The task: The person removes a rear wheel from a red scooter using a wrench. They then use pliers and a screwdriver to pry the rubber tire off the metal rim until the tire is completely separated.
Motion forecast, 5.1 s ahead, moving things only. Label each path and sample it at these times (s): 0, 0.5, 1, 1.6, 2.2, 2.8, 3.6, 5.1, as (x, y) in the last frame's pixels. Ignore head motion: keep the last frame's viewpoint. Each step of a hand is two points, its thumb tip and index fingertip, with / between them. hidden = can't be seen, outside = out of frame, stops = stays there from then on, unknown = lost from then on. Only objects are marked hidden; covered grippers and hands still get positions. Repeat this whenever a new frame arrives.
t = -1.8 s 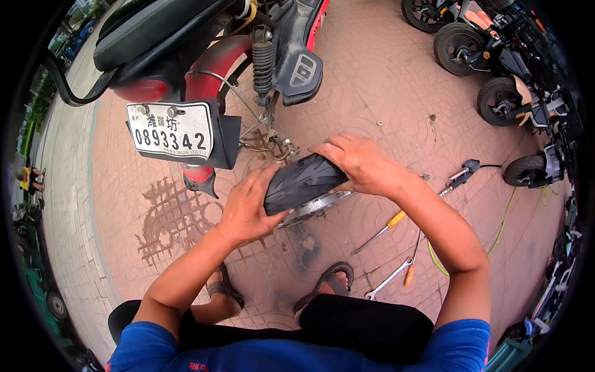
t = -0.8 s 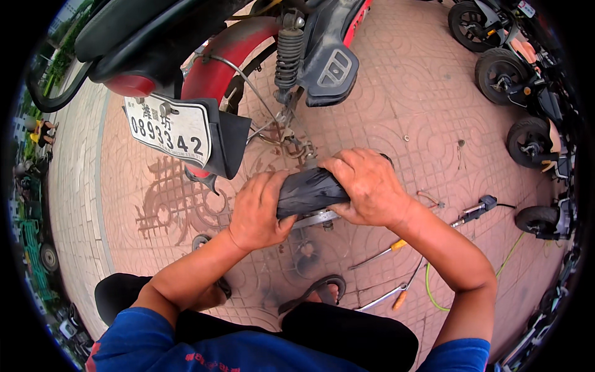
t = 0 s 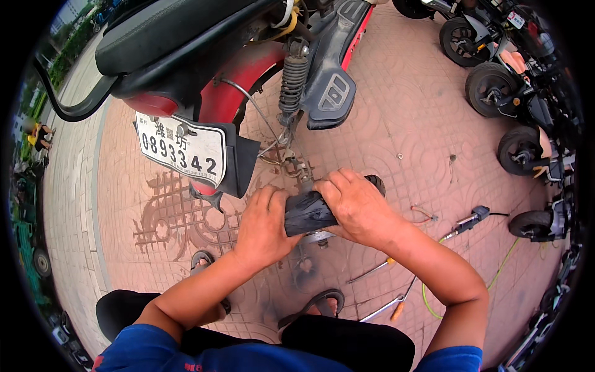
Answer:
scooter wheel with black tire: (309, 214) (310, 212) (305, 216) (310, 213) (321, 198) (288, 217) (324, 207) (327, 207)
left hand: (300, 230)/(289, 194) (299, 225)/(289, 197) (276, 231)/(262, 206) (270, 233)/(254, 206) (311, 221)/(293, 184) (283, 232)/(265, 203) (293, 239)/(278, 192) (290, 229)/(285, 197)
right hand: (328, 223)/(318, 187) (327, 220)/(323, 192) (341, 218)/(343, 190) (356, 212)/(363, 182) (348, 210)/(352, 169) (306, 223)/(305, 196) (372, 208)/(370, 175) (363, 203)/(372, 174)

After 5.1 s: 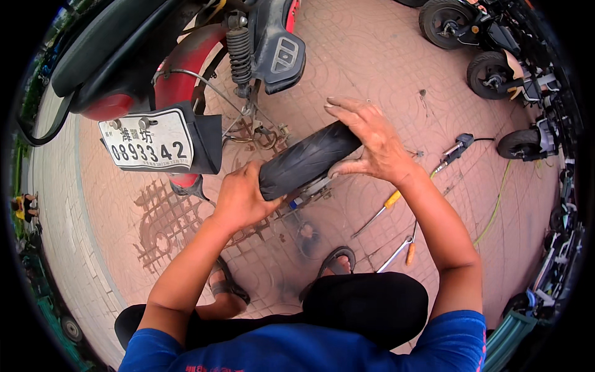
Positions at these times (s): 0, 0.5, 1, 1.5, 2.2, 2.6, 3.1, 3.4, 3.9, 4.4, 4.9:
scooter wheel with black tire: (309, 165) (325, 135) (326, 136) (325, 130) (323, 125) (321, 121) (320, 122) (314, 120) (329, 116) (311, 115) (300, 120)
yellow-handled screwdriver: (379, 212) (374, 207) (390, 193) (374, 171) (347, 105) (358, 136) (368, 132) (354, 138) (350, 155) (292, 143) (268, 148)
left hand: (279, 196)/(266, 165) (301, 148)/(285, 106) (286, 153)/(291, 100) (293, 146)/(297, 94) (296, 132)/(298, 83) (295, 134)/(290, 86) (289, 168)/(272, 143) (285, 159)/(271, 138) (316, 144)/(281, 106) (294, 137)/(246, 108) (277, 164)/(230, 136)
right hand: (342, 149)/(344, 119) (389, 208)/(389, 201) (386, 225)/(393, 217) (408, 197)/(393, 176) (386, 127)/(383, 123) (373, 165)/(382, 158) (383, 158)/(391, 147) (367, 167)/(378, 159) (345, 179)/(354, 174) (278, 183)/(291, 182) (265, 181)/(267, 186)

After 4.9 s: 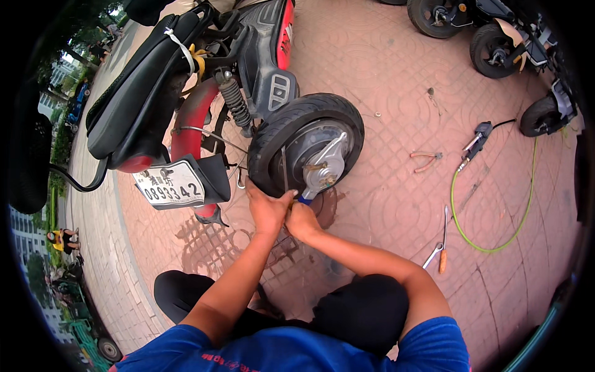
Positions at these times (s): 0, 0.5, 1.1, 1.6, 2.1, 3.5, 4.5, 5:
orange-handled screwdriver: (443, 242) (443, 242) (444, 229) (373, 127) (352, 87) (336, 67) (323, 47) (336, 72)
left hand: (293, 191)/(247, 172) (286, 182)/(249, 171) (289, 185)/(252, 170) (294, 186)/(252, 172) (296, 188)/(255, 176) stops
right hand: (287, 207)/(290, 212) (381, 226)/(384, 223) (438, 253)/(444, 246) (414, 150)/(409, 131) (393, 87)/(379, 79) (388, 99)/(377, 95) (360, 67)/(357, 74) (373, 115)/(372, 116)

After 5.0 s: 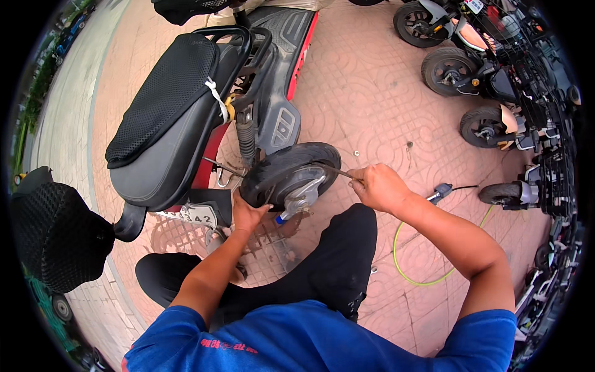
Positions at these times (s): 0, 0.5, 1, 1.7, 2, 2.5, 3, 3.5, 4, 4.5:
orange-handled screwdriver: (342, 173) (342, 173) (346, 157) (330, 192) (333, 194) (308, 203) (334, 190) (342, 182) (328, 184) (354, 186)
right hand: (354, 183)/(352, 179) (353, 185)/(350, 179) (361, 160)/(354, 157) (335, 204)/(338, 205) (330, 207)/(330, 215) (294, 220)/(303, 222) (341, 219)/(347, 218) (355, 203)/(360, 200) (328, 190)/(335, 186) (371, 202)/(371, 195)

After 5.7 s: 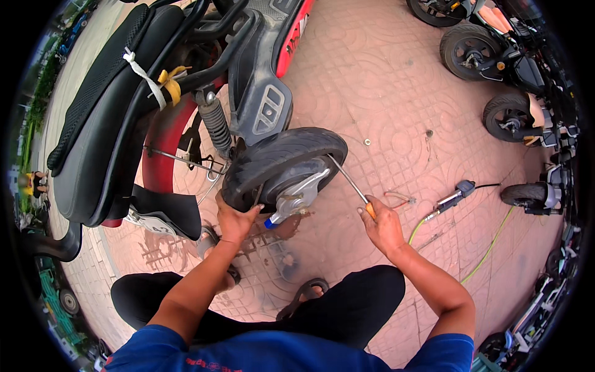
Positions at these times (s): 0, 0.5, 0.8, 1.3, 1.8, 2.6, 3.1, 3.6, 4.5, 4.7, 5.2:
scooter wheel with black tire: (285, 172) (284, 171) (284, 170) (289, 172) (308, 194) (305, 193) (306, 186) (310, 182) (301, 183) (303, 196) (299, 191)
yellow-handled screwdriver: (258, 197) (256, 195) (257, 194) (274, 209) (292, 225) (287, 226) (283, 223) (291, 228) (309, 261) (366, 245) (383, 263)
orange-handled screwdriver: (354, 187) (325, 187) (343, 192) (351, 239) (349, 238) (307, 250) (323, 215) (300, 218) (310, 266) (358, 249) (365, 248)
left hand: (259, 207)/(224, 188) (258, 205)/(223, 186) (257, 205)/(224, 182) (264, 211)/(247, 184) (290, 203)/(279, 168) (281, 201)/(277, 170) (287, 201)/(284, 152) (285, 214)/(266, 171) (275, 221)/(254, 187) (279, 218)/(269, 182) (273, 202)/(262, 155)
right hand: (364, 210)/(367, 198) (317, 208)/(322, 207) (337, 213)/(343, 211) (330, 249)/(334, 242) (336, 265)/(351, 247) (330, 283)/(327, 265) (332, 241)/(337, 233) (280, 239)/(283, 242) (291, 273)/(289, 272) (343, 248)/(340, 246) (359, 278)/(377, 258)

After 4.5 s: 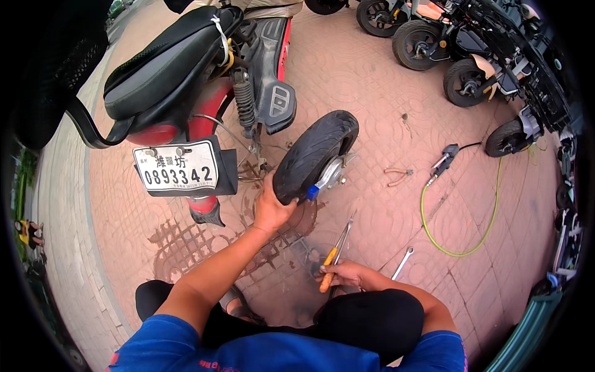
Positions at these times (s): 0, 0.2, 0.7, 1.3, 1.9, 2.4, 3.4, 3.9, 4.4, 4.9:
scooter wheel with black tire: (316, 156) (322, 163) (317, 157) (320, 158) (317, 159) (316, 159) (312, 162) (306, 161) stops
yellow-handled screwdriver: (337, 244) (385, 217) (408, 193) stops
orange-handled screwdriver: (337, 256) (378, 229) (386, 197) (334, 182) (315, 194) (303, 207) (330, 177) (328, 177) (318, 206) (313, 227)
left hand: (299, 199)/(275, 169) (304, 188)/(290, 157) (297, 173)/(282, 132) (304, 176)/(292, 137) (300, 179)/(285, 136) (295, 194)/(272, 160) (296, 175)/(279, 156) (295, 176)/(276, 153) (297, 179)/(276, 138) (294, 185)/(270, 152)
right hand: (321, 267)/(318, 270) (364, 230)/(360, 233) (392, 226)/(400, 204) (353, 198)/(357, 195) (316, 217)/(324, 213) (290, 229)/(288, 223) (358, 212)/(346, 192) (351, 198)/(348, 187) (310, 224)/(309, 221) (326, 254)/(325, 235)

